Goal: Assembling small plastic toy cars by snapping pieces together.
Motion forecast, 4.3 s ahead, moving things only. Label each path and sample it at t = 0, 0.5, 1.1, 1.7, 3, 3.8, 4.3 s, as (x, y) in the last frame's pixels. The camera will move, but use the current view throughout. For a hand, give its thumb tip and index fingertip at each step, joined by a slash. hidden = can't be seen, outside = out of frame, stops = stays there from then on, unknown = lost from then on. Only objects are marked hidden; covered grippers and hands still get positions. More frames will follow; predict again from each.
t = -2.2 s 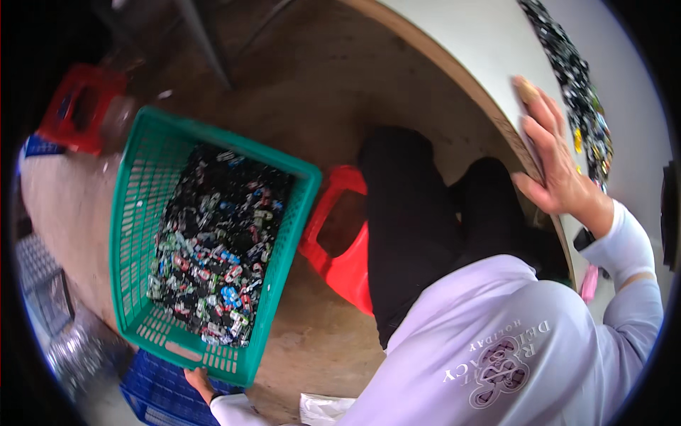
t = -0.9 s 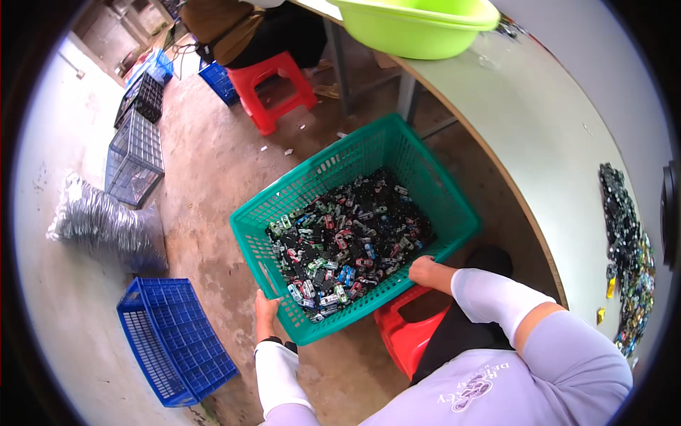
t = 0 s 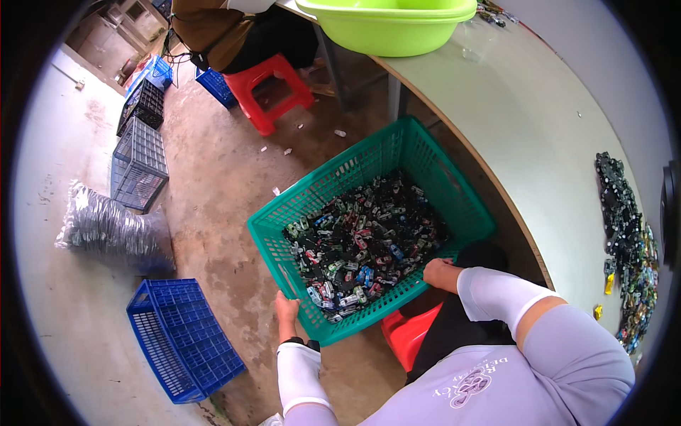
green plastic crate of toy cars: (369, 234) (383, 217) (398, 227) stops
yellow wrapped candy: (610, 283) (610, 283) (610, 283) (609, 284) outside hidden hidden
yellow wrapped candy: (598, 312) (598, 312) (604, 314) (609, 315) (606, 312) (610, 320) (589, 350)
left hand: (299, 300)/(289, 293) (327, 263)/(317, 256) (355, 228)/(360, 214) (612, 279)/(619, 282) outside (521, 68)/(525, 71) (587, 349)/(588, 342)
right hand: (443, 280)/(439, 277) (407, 270)/(404, 264) (567, 320)/(565, 302) (605, 325)/(611, 315) (601, 317)/(602, 318) (605, 325)/(609, 322) (588, 368)/(605, 355)

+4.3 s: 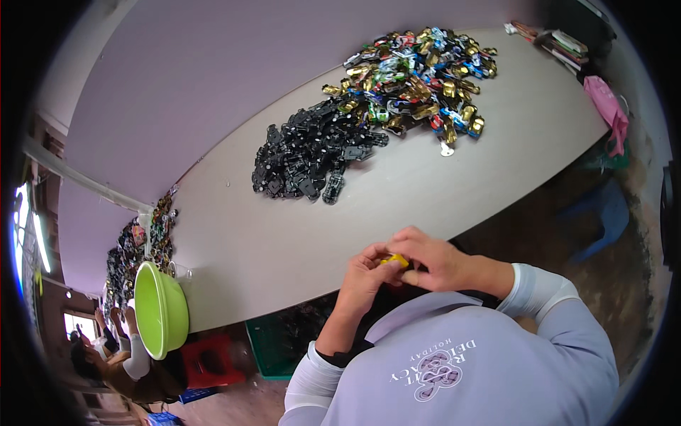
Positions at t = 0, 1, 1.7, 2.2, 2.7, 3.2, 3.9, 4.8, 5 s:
red plastic stool: (386, 363) (386, 363) (414, 283) (410, 332) (434, 293) (448, 267) stops
blue crate of black parts: hidden hidden hidden hidden (437, 118) (437, 118) (430, 175) (503, 198) (510, 208)
yellow wrapped candy: (396, 261) (278, 238) (304, 213) hidden hidden hidden (328, 206) hidden hidden
left hand: (397, 260)/(400, 246) (290, 238)/(284, 230) (289, 200)/(284, 199) (275, 214)/(266, 209) (322, 190)/(313, 181) (298, 202)/(286, 189) (324, 205)/(328, 204) (314, 165)/(317, 161) (314, 157)/(313, 161)
right hand: (406, 273)/(393, 257) (430, 254)/(422, 240) (386, 283)/(384, 277) (410, 351)/(410, 348) (389, 296)/(387, 297) (399, 254)/(397, 250) (449, 188)/(448, 188) (530, 250)/(535, 250) (540, 259)/(542, 259)

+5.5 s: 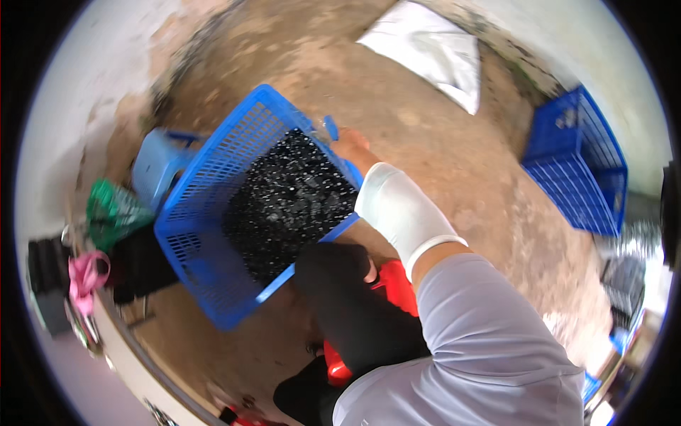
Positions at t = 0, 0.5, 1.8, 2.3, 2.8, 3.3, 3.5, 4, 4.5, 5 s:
blue crate of black parts: (261, 204) (389, 123) (473, 64) (510, 79) stops
empty dark blue crate: (577, 160) (577, 160) (577, 160) (587, 166) (571, 190) (559, 196) (576, 200) (588, 210) hidden hidden
yellow wrapped candy: hidden hidden hidden hidden hidden (489, 170) (484, 149) (512, 100) (540, 36) hidden
left hand: outside (252, 416)/(250, 413) (358, 177)/(363, 176) (383, 179)/(388, 181) (467, 160)/(465, 163) (502, 177)/(489, 177) (507, 145)/(490, 153) (534, 110)/(531, 109) (590, 29)/(586, 29) unknown
right hand: (336, 142)/(339, 136) (475, 164)/(480, 169) (494, 135)/(502, 139) (561, 155)/(569, 162) (545, 239)/(557, 242) (532, 273)/(533, 277) (547, 256)/(547, 262) (585, 180)/(588, 195) unknown

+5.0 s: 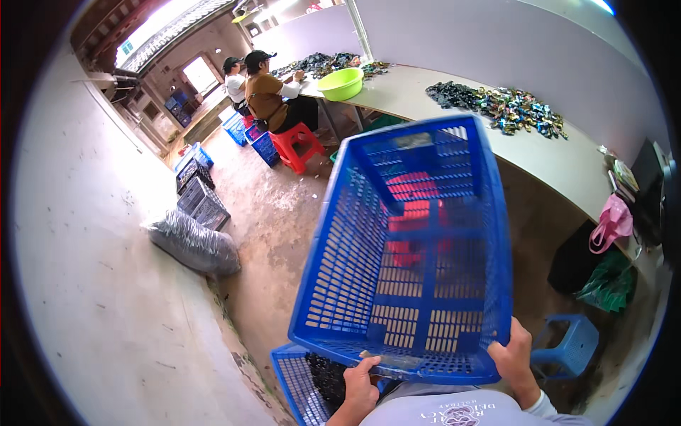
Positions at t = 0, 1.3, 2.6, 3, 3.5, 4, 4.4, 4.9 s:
empty dark blue crate: (410, 250) (508, 264) (510, 193) (513, 175) (513, 175) hidden hidden hidden
yellow wrapped candy: (366, 355) hidden (470, 339) (464, 330) (411, 336) (373, 302) (350, 295) (328, 288)
left hand: (377, 359)/(370, 353) (469, 317)/(464, 319) (466, 333)/(466, 332) (467, 327)/(464, 325) (416, 336)/(411, 327) (375, 299)/(374, 295) (351, 342)/(354, 339) (338, 328)/(339, 327)
right hand: (496, 341)/(495, 323) (504, 348)/(502, 358) (524, 201)/(529, 191) (518, 265)/(521, 265) (486, 288)/(485, 286) (442, 249)/(443, 249) (404, 222)/(406, 222) (367, 211)/(370, 213)

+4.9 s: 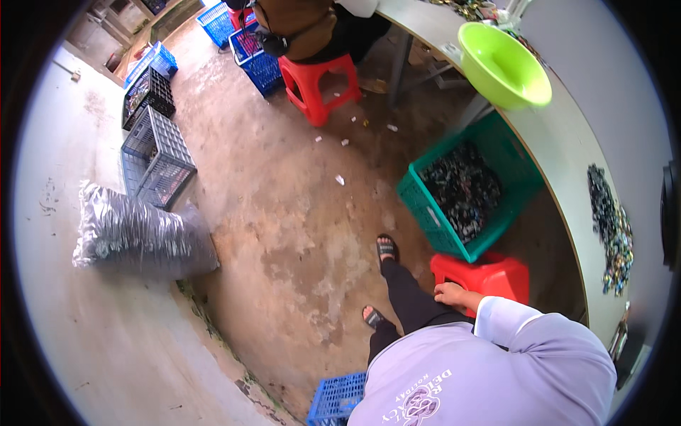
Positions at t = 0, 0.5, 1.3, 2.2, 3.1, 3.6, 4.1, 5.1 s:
blue crate of black parts: (338, 400) (338, 400) (338, 400) (338, 400) (338, 400) (338, 400) (355, 410) outside
yellow wrapped candy: (360, 376) (333, 350) (349, 300) hidden (364, 287) hidden hidden hidden
left hand: (364, 405)/(364, 400) (336, 351)/(338, 343) (351, 300)/(358, 295) (354, 333)/(357, 333) (376, 286)/(383, 282) (403, 311)/(403, 310) (437, 326)/(435, 324) (481, 271)/(480, 270)
right hand: (435, 298)/(435, 295) (447, 254)/(448, 254) (451, 355)/(451, 354) (462, 322)/(461, 320) (391, 386)/(391, 382) (355, 395)/(355, 392) (370, 388)/(364, 387) (485, 337)/(485, 335)

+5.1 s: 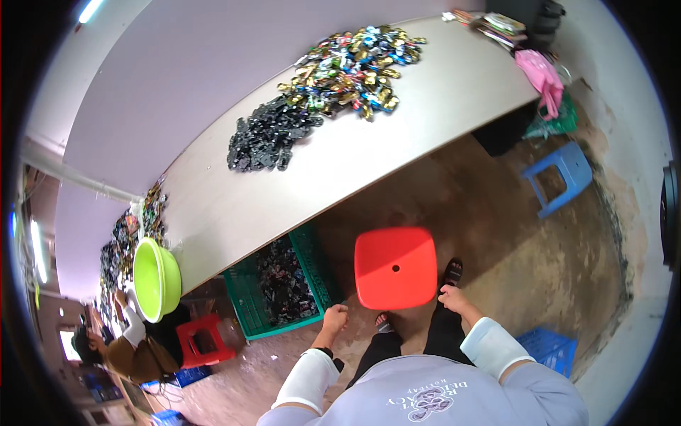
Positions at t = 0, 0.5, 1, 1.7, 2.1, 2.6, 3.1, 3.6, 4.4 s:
red plastic stool: (396, 268) (396, 265) (394, 265) (369, 228) (325, 205) (325, 205) (325, 205) (325, 205) hidden
yellow wrapped candy: hidden hidden hidden hidden (295, 192) (305, 183) (299, 188) (316, 176) (307, 150)
left hand: (343, 315)/(346, 309) (311, 301)/(313, 289) (264, 234)/(259, 224) (257, 230)/(251, 217) (301, 198)/(292, 184) (300, 186)/(294, 178) (297, 188)/(299, 186) (313, 177)/(313, 176) (293, 158)/(296, 158)
right hand: (440, 296)/(441, 290) (421, 246)/(418, 229) (410, 251)/(408, 233) (385, 232)/(385, 231) (318, 178)/(313, 177) (315, 185)/(307, 180) (300, 183)/(297, 178) (317, 171)/(313, 168) (324, 137)/(323, 137)

